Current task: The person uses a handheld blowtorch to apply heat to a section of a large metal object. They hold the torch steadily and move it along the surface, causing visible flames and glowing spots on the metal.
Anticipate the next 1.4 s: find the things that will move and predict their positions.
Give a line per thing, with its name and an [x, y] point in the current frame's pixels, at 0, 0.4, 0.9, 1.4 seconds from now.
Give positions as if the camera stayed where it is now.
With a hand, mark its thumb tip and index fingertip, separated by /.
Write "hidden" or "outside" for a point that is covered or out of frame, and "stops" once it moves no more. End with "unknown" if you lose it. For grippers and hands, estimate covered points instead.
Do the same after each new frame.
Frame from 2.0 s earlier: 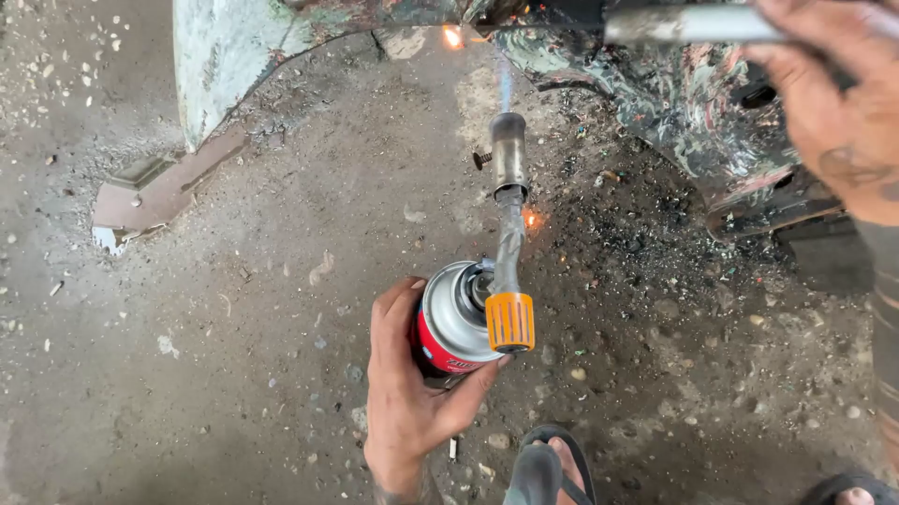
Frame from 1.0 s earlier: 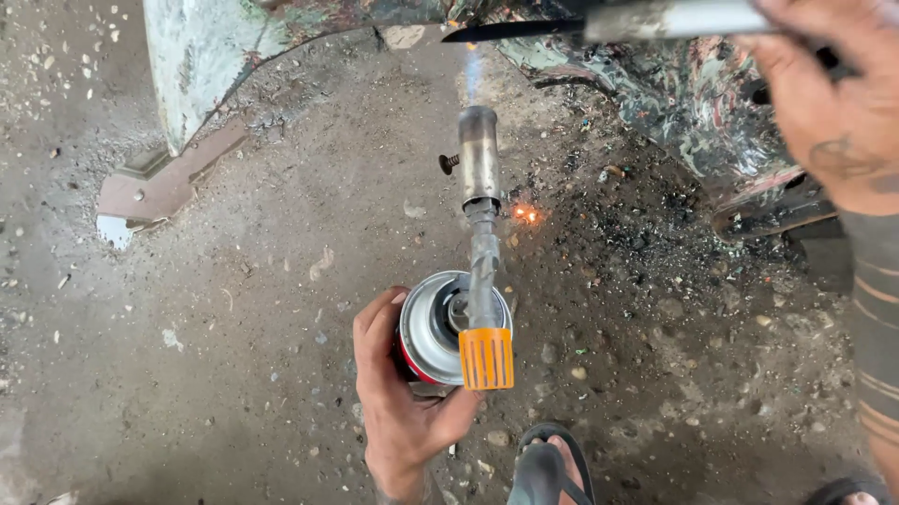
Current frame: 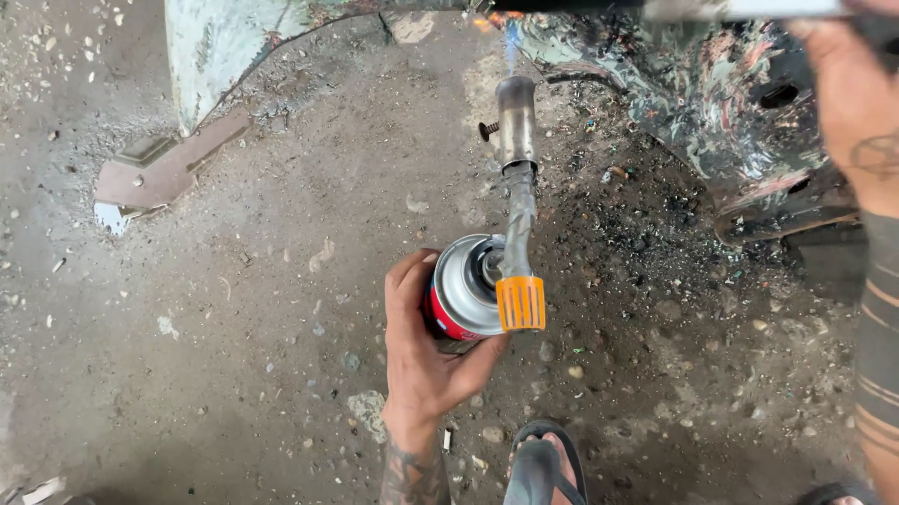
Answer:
scraper with silver handle and dark blade: [702, 7] [674, 14] [657, 24] [638, 42]
right hand: [775, 23]/outside [785, 24]/outside [765, 27]/outside [731, 31]/[759, 4]

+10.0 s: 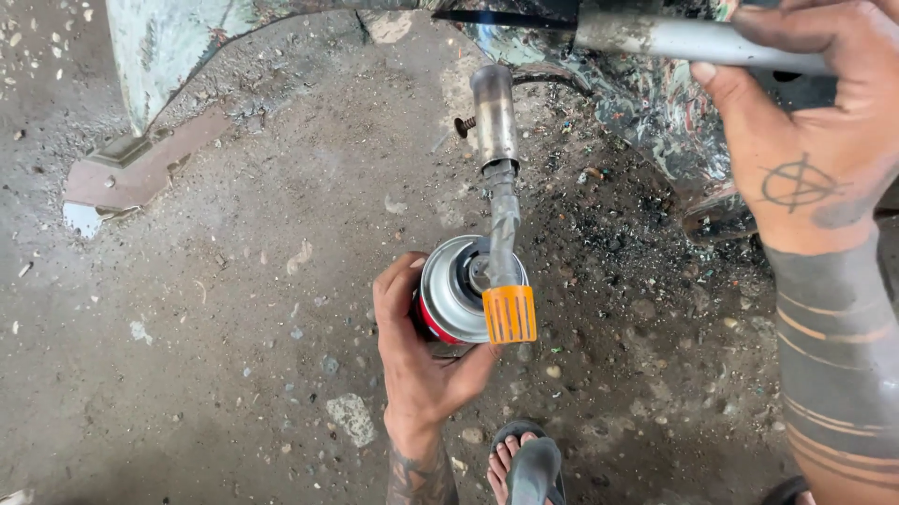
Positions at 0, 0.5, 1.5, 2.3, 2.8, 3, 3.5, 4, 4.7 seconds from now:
blowtorch with red gas canister and orange knob: [480, 265] [472, 270] [536, 248] [597, 214] [559, 212] [560, 202] [576, 184] [553, 206] [573, 199]
scraper with silver handle and dark blade: [646, 36] hidden hidden [737, 173] [758, 157] [856, 147] outside outside outside
left hand: [500, 331]/[420, 267] [494, 338]/[412, 273] [572, 323]/[501, 246] [633, 291]/[552, 214] [590, 287]/[508, 205] [583, 287]/[510, 197] [547, 269]/[499, 160] [514, 264]/[486, 167] [525, 260]/[501, 160]

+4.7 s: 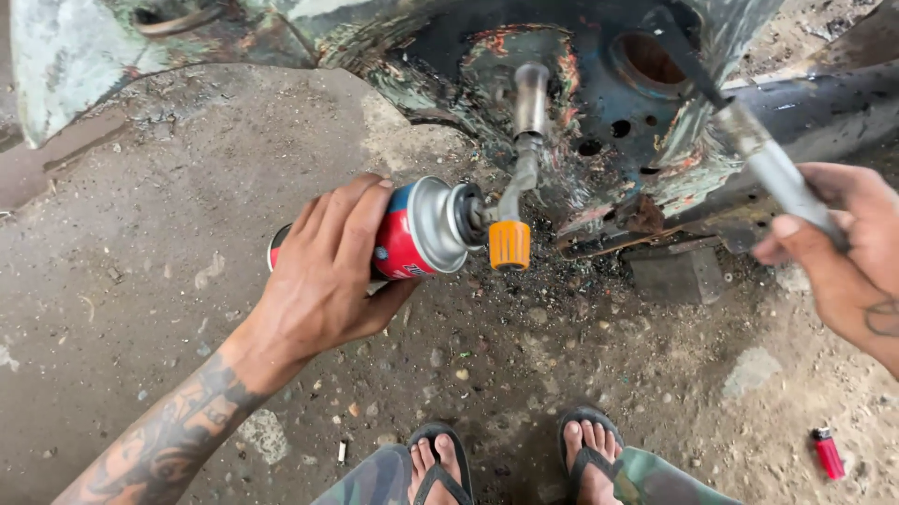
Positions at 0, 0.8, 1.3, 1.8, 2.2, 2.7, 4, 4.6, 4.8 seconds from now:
blowtorch with red gas canister and orange knob: [449, 222] [437, 218] [438, 214] [436, 215] [446, 208] [434, 212] [427, 250] [432, 281] [434, 285]
scraper with silver handle and dark blade: [744, 132] [718, 117] [662, 102] [672, 95] [664, 89] [623, 91] [676, 82] [634, 89] [592, 88]
left hand: [414, 272]/[388, 189] [409, 267]/[379, 189] [405, 264]/[378, 187] [408, 264]/[377, 186] [411, 263]/[386, 179] [405, 264]/[374, 183] [397, 295]/[367, 218] [403, 325]/[374, 250] [403, 329]/[371, 257]
right hand: [779, 217]/[796, 172] [758, 198]/[768, 153] [712, 165]/[721, 124] [721, 157]/[726, 117] [720, 151]/[717, 114] [682, 143]/[679, 106] [727, 130]/[737, 96] [686, 132]/[689, 109] [665, 135]/[669, 112]

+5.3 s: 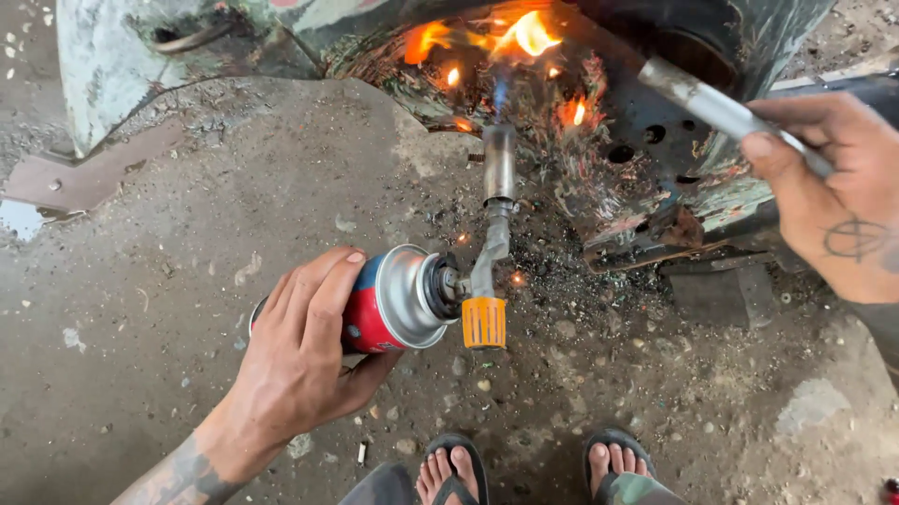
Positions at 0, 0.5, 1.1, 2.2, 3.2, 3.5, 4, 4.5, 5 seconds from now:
blowtorch with red gas canister and orange knob: [424, 292] [412, 287] [403, 273] [399, 268] [398, 268] [392, 271] stops
scraper with silver handle and dark blade: [677, 87] [594, 91] [593, 94] [570, 119] [581, 114] [582, 121] [560, 120] [602, 121] [571, 108]
left hand: [398, 333]/[360, 261] [393, 341]/[345, 260] [386, 336]/[335, 255] [385, 330]/[338, 248] [389, 331]/[339, 248] [384, 331]/[333, 249] [380, 332]/[332, 253] [379, 339]/[334, 260] [379, 341]/[333, 260]
right hand: [733, 133]/[743, 106] [677, 141]/[692, 108] [665, 139]/[672, 115] [640, 156]/[644, 122] [657, 152]/[658, 123] [653, 160]/[660, 119] [644, 162]/[644, 137] [666, 157]/[678, 136] [634, 155]/[647, 127]

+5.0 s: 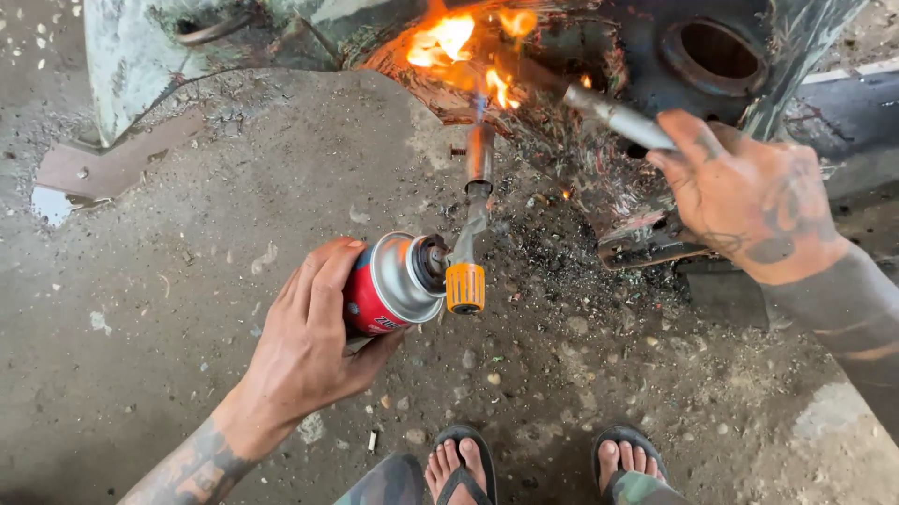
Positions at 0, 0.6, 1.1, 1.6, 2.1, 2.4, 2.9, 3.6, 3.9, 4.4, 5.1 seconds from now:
blowtorch with red gas canister and orange knob: [414, 272] [411, 275] [426, 275] [416, 272] [435, 266] [434, 268] [432, 270] [429, 280] [443, 287] [485, 289] [522, 284]
scraper with silver handle and dark blade: [597, 108] [611, 132] [612, 110] [570, 100] [713, 72] [725, 76] [718, 90] [724, 84] [720, 79] [719, 84] [751, 72]
left hand: [399, 336]/[357, 254] [400, 334]/[356, 254] [414, 336]/[373, 254] [405, 335]/[358, 251] [419, 321]/[376, 244] [420, 321]/[372, 242] [413, 312]/[364, 239] [412, 310]/[361, 257] [439, 342]/[384, 269] [488, 343]/[434, 273] [542, 341]/[481, 271]
right hand: [661, 156]/[675, 128] [680, 171]/[685, 138] [675, 153]/[679, 125] [631, 142]/[650, 105] [775, 134]/[806, 91] [781, 127]/[802, 84] [769, 140]/[799, 100] [776, 140]/[804, 101] [765, 133]/[797, 99] [770, 136]/[792, 111] [803, 120]/[827, 88]

